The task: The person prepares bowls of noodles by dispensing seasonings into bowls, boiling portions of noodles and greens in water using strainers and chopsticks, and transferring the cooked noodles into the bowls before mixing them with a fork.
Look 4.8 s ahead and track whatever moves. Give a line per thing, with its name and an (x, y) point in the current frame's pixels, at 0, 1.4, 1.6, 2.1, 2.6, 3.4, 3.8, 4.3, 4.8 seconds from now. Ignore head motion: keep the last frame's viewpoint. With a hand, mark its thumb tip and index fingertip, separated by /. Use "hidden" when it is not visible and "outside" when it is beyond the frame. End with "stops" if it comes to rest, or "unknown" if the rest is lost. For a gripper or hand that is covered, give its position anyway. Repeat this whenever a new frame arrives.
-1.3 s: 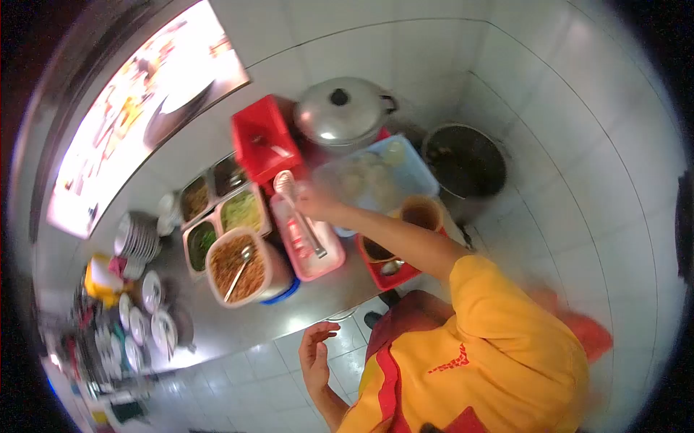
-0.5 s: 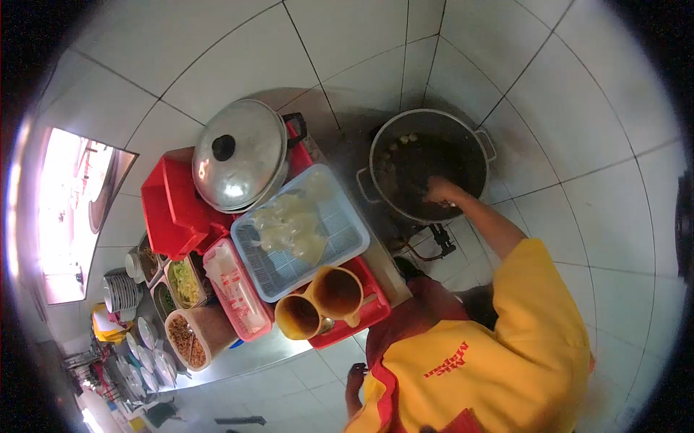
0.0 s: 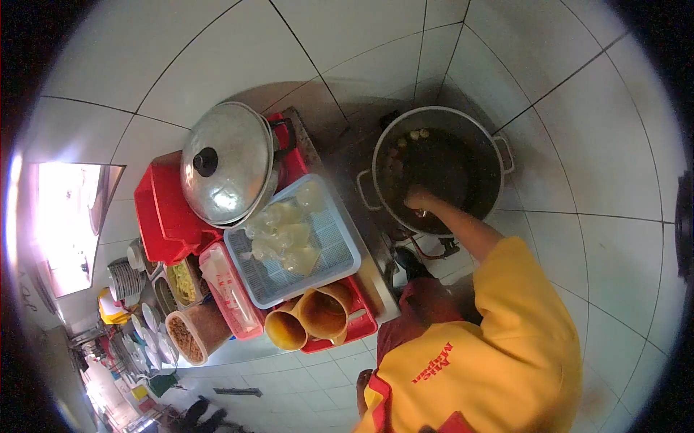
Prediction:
metal tongs: hidden hidden hidden hidden hidden (331, 413) (326, 430) (454, 405) (433, 184)
white bowl with greens and cutlery: hidden (154, 354) (154, 354) (154, 354) (156, 350) (235, 399) (320, 409) (421, 370) (448, 298)
left hand: (373, 374)/(377, 375) (321, 383)/(326, 382) (273, 382)/(279, 380) (174, 371)/(175, 366) (161, 350)/(162, 347) (237, 407)/(236, 397) (306, 404)/(309, 391) (389, 366)/(398, 344) (425, 326)/(419, 309)
right hand: (408, 200)/(412, 203) (471, 192)/(472, 196) (439, 242)/(440, 247) (241, 276)/(246, 279) (338, 385)/(337, 389) (334, 426)/(339, 419) outside (470, 430)/(479, 414) (430, 194)/(438, 200)

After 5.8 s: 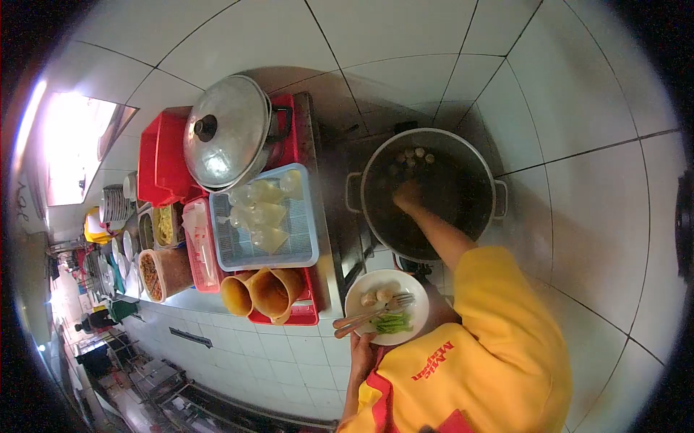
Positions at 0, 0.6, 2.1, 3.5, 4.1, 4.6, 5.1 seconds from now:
metal tongs: hidden (437, 197) (435, 173) (380, 260) (176, 335) (127, 318) (120, 300)
white bowl with greens and cutlery: (386, 307) (394, 280) (391, 297) (283, 383) (191, 364) (140, 322) (126, 276)
left hand: (372, 334)/(366, 316) (375, 304)/(369, 285) (377, 322)/(369, 305) (289, 397)/(282, 383) (199, 378)/(198, 370) (145, 333)/(144, 328) (127, 285)/(127, 280)
right hand: (397, 194)/(402, 191) (447, 218)/(448, 197) (437, 189)/(441, 186) (376, 307)/(397, 284) (180, 342)/(175, 332) (131, 324)/(127, 315) (124, 311)/(122, 302)

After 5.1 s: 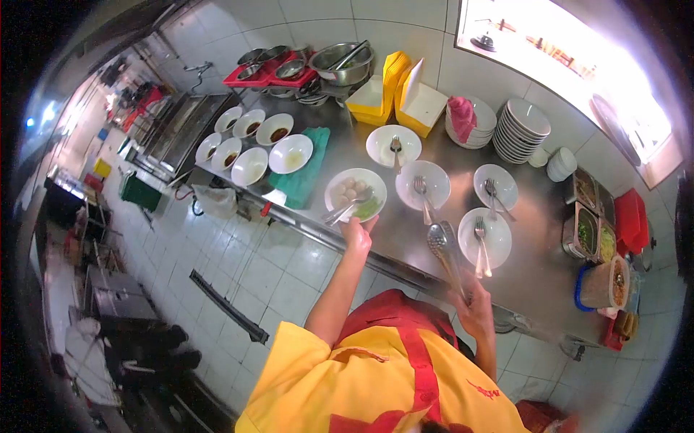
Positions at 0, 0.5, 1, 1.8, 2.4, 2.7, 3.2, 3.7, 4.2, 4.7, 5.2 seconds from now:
metal tongs: (447, 260) (375, 221) (597, 226) (615, 240) (608, 246) (608, 246) (608, 246) (608, 246) (608, 246) hidden hidden
white bowl with greens and cutlery: (356, 197) (358, 187) (358, 187) (356, 227) (505, 255) (549, 258) (564, 252) (563, 254) (559, 251) (521, 259) (359, 214)
left hand: (360, 218)/(347, 205) (347, 270)/(351, 273) (291, 209)/(295, 209) (334, 251)/(327, 240) (481, 278)/(467, 254) (532, 270)/(525, 248) (550, 256)/(546, 244) (550, 259)/(545, 244) (546, 258)/(538, 244) (502, 280)/(494, 260) (342, 236)/(336, 226)
right hand: (452, 293)/(462, 271) (392, 239)/(385, 244) (582, 241)/(590, 244) (605, 251)/(608, 245) (582, 240)/(581, 240) (581, 239)/(579, 237) (602, 249)/(600, 248) (592, 256)/(591, 253) (591, 243)/(588, 243) (591, 222)/(592, 218) (532, 231)/(532, 229)

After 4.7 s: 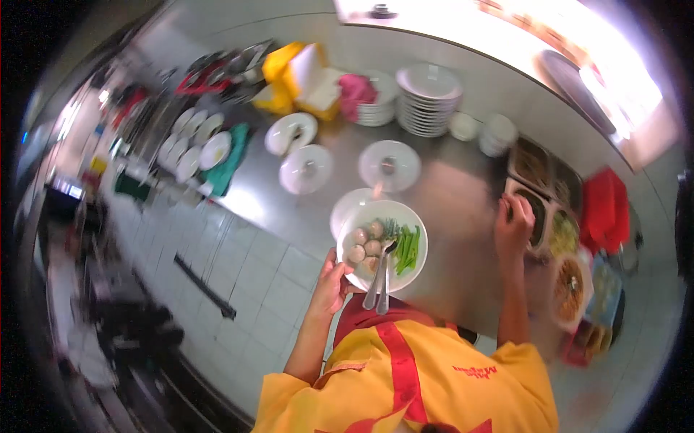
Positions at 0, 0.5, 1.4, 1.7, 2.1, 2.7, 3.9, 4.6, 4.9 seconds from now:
white bowl with greens and cutlery: (382, 246) (247, 199) (254, 177) stops
steel pot of yellow oil: hidden hidden hidden (176, 76) (176, 76) (176, 76) (177, 66) (157, 138) (156, 142)
metal oil ladle: hidden hidden hidden hidden hidden hidden (182, 64) (171, 151) (171, 153)
left hand: (347, 266)/(347, 244) (234, 218)/(234, 210) (177, 245)/(178, 246) (193, 302)/(195, 305) (169, 259)/(172, 261) (147, 175)/(150, 178) (175, 64)/(174, 67) (163, 135)/(162, 136) (163, 141)/(163, 139)
right hand: (507, 203)/(509, 198) (380, 212)/(382, 210) (162, 211)/(163, 209) (161, 213)/(166, 209) (173, 195)/(180, 194) (175, 208)/(183, 210) (155, 153)/(160, 151) (160, 156)/(165, 151) (162, 147)/(164, 148)

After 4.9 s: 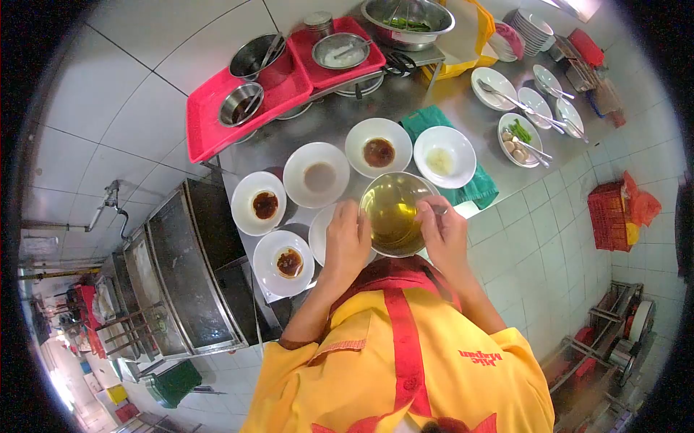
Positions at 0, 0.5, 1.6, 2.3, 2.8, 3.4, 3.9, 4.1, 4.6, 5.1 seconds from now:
steel pot of yellow oil: (398, 214) (373, 209) (336, 216) (339, 221) (201, 160) (192, 92) (204, 94) stops
metal oil ladle: (421, 209) (423, 207) (421, 209) (359, 223) (212, 162) (192, 87) (200, 90) stops
seasoning shaker jar: (319, 25) (319, 25) (319, 25) (319, 25) (315, 19) (403, 10) (466, 226) (456, 249) (426, 220) (428, 202)
left hand: (363, 217)/(359, 214) (340, 212)/(334, 219) (302, 227)/(297, 236) (306, 223)/(302, 231) (166, 174)/(167, 186) (172, 109)/(175, 113) (332, 175)/(326, 146) (452, 275)/(456, 234) (413, 201)/(432, 212) (415, 183)/(427, 192)
right hand: (426, 206)/(423, 207) (445, 201)/(436, 206) (442, 238)/(437, 232) (377, 214)/(375, 211) (306, 32)/(320, 8) (383, 22)/outside (453, 239)/(483, 202) (446, 267)/(471, 224) (461, 248)/(485, 207) (477, 257)/(510, 200)

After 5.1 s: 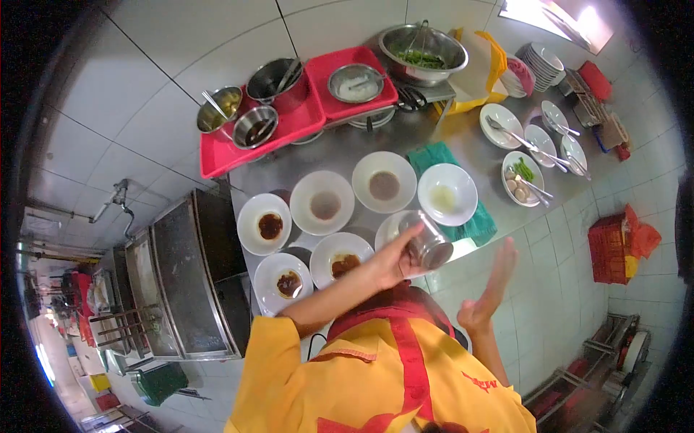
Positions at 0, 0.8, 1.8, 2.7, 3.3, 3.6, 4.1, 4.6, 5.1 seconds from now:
seasoning shaker jar: (426, 240) (342, 50) stops
small steel bowl of white seasoning: (356, 83) (356, 83) (398, 265) (361, 254) (364, 79) (367, 83) (367, 83) (367, 83) hidden
small metal seasoning spoon: (360, 81) (360, 81) (404, 264) (427, 254) (362, 67) (371, 80) (371, 80) (371, 80) hidden
left hand: (415, 223)/(427, 230) (348, 62)/(342, 57) (377, 259)/(385, 239) (337, 246)/(343, 228) (333, 76)/(334, 61) (339, 73)/(337, 68) (267, 73)/(259, 74) (334, 208)/(324, 213) (268, 328)/(269, 330)
right hand: (466, 299)/(503, 247) (478, 274)/(493, 256) (417, 270)/(420, 266) (443, 259)/(446, 261) (467, 255)/(475, 249) (471, 259)/(479, 254) (453, 245)/(461, 239) (371, 149)/(373, 138) (284, 77)/(281, 71)

